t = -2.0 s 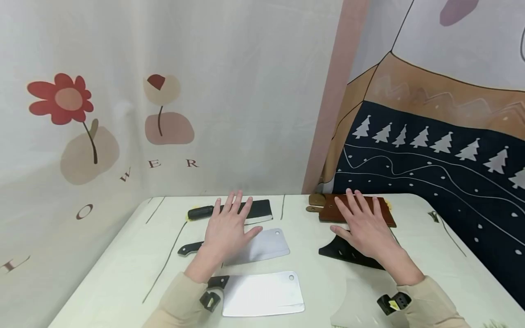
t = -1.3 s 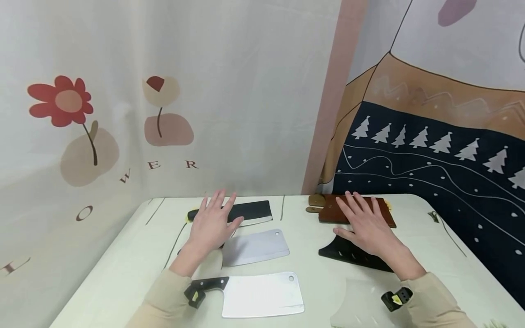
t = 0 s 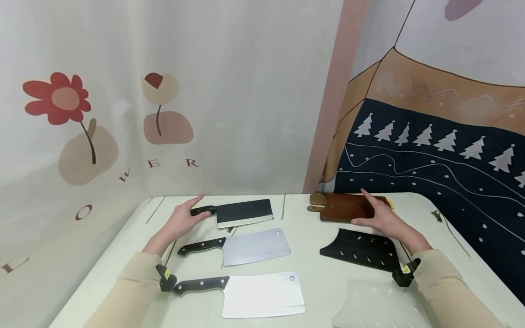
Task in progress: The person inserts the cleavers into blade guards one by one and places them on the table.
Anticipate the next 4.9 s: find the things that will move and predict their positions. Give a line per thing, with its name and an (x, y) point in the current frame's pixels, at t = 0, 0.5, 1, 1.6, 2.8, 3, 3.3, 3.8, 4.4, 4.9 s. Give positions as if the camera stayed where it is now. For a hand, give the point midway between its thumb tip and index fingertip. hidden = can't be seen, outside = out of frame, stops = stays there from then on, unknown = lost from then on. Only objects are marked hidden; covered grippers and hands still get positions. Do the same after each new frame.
black-bladed cleaver: (236, 213) (236, 213) (236, 213) (237, 210) (235, 209) (235, 210) (236, 208) (245, 207) (255, 206) (261, 207)
brown leather sheath: (353, 208) (353, 208) (353, 208) (351, 208) (351, 211) (351, 212) (351, 212) (347, 212) (338, 211) (334, 211)
left hand: (198, 204) (192, 208) (194, 208) (195, 210) (197, 211) (197, 212) (197, 209) (202, 207) (213, 204) (219, 205)
right hand: (350, 205) (352, 202) (350, 207) (347, 210) (348, 212) (349, 213) (348, 213) (342, 212) (332, 211) (327, 211)

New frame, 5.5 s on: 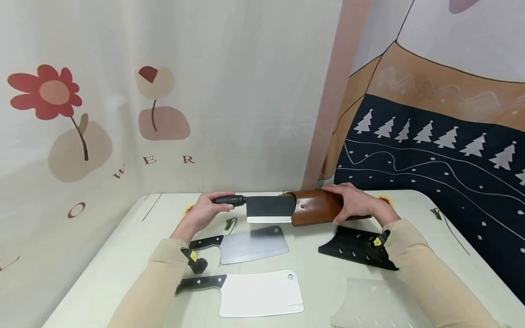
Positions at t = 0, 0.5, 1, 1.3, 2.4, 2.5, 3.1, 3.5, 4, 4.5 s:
black-bladed cleaver: (267, 207) (272, 207) (273, 203) (270, 202) (265, 197) stops
brown leather sheath: (326, 207) (322, 207) (313, 207) (309, 206) (301, 206) stops
left hand: (226, 201) (233, 202) (240, 200) (244, 198) (251, 197) (250, 197) (250, 199) (240, 196) (199, 210) (187, 228)
right hand: (321, 205) (315, 207) (308, 206) (305, 206) (295, 205) (294, 205) (292, 206) (297, 205) (324, 211) (344, 230)

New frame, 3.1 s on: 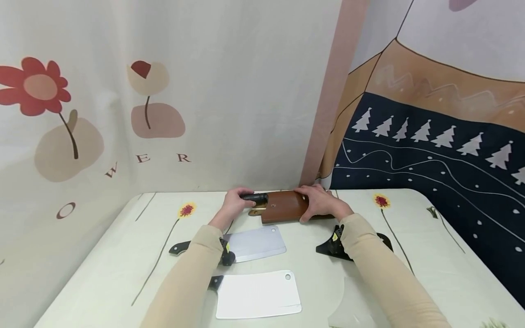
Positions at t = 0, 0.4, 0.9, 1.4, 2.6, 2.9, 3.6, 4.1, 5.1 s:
silver cleaver with black handle: (242, 245) (242, 245) (242, 245) (242, 245) (240, 246) (240, 245) (241, 245) (242, 245) (247, 231)
black slotted blade guard: (336, 245) (336, 245) (336, 245) (336, 245) (368, 256) (371, 257) (376, 252) (366, 253) (339, 264)
left hand: (246, 198) (237, 195) (194, 210) (183, 228) (183, 247) (183, 246) (188, 244) (191, 245) (194, 235)
right hand: (290, 206) (295, 205) (322, 210) (341, 230) (355, 247) (355, 247) (357, 241) (347, 243) (326, 252)

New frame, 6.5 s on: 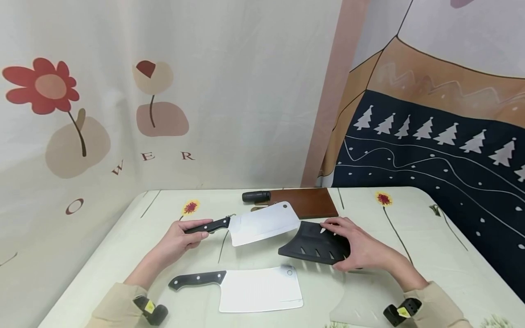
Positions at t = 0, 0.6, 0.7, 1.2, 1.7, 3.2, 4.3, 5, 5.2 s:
silver cleaver with black handle: (253, 225) (257, 221) (258, 220) (257, 230) (256, 226) (254, 243) (259, 236) (255, 243) (255, 242)
black slotted blade guard: (322, 244) (326, 235) (328, 234) (329, 235) (327, 235) (329, 249) (317, 241) (314, 248) (313, 247)
left hand: (202, 230) (207, 227) (208, 227) (207, 230) (207, 220) (209, 231) (214, 227) (210, 234) (211, 234)
right hand: (319, 246) (326, 236) (327, 235) (330, 235) (327, 236) (327, 249) (318, 244) (313, 248) (314, 247)

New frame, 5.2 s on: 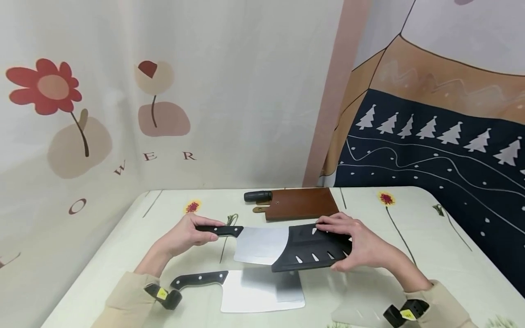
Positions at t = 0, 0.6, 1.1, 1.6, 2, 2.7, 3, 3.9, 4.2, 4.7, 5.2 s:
silver cleaver with black handle: (257, 242) (264, 234) (268, 235) (273, 230) (273, 229) (275, 229) (274, 227) (280, 231) stops
black slotted blade guard: (316, 247) (311, 238) (314, 242) (308, 236) stops
left hand: (213, 234) (221, 226) (226, 226) (236, 224) (236, 225) (240, 225) (240, 224) (240, 233) stops
right hand: (316, 247) (311, 240) (314, 245) (310, 238) (311, 238) (309, 240) stops

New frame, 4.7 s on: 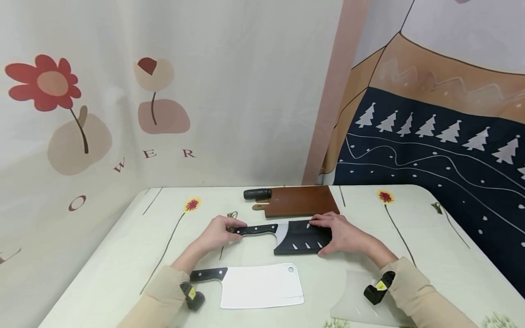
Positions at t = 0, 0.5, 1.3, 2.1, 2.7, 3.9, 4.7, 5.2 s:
silver cleaver with black handle: (247, 284) (247, 284) (247, 284) (248, 285) (248, 285) (248, 284) (252, 245) (252, 236)
translucent white blade guard: (361, 298) (361, 298) (361, 298) (361, 298) (391, 309) (378, 298) (347, 270) (336, 264)
left hand: (237, 233) (237, 231) (205, 243) (195, 280) (195, 280) (194, 275) (195, 247) (194, 241)
right hand: (306, 238) (306, 237) (334, 253) (367, 295) (372, 299) (367, 286) (340, 261) (332, 256)

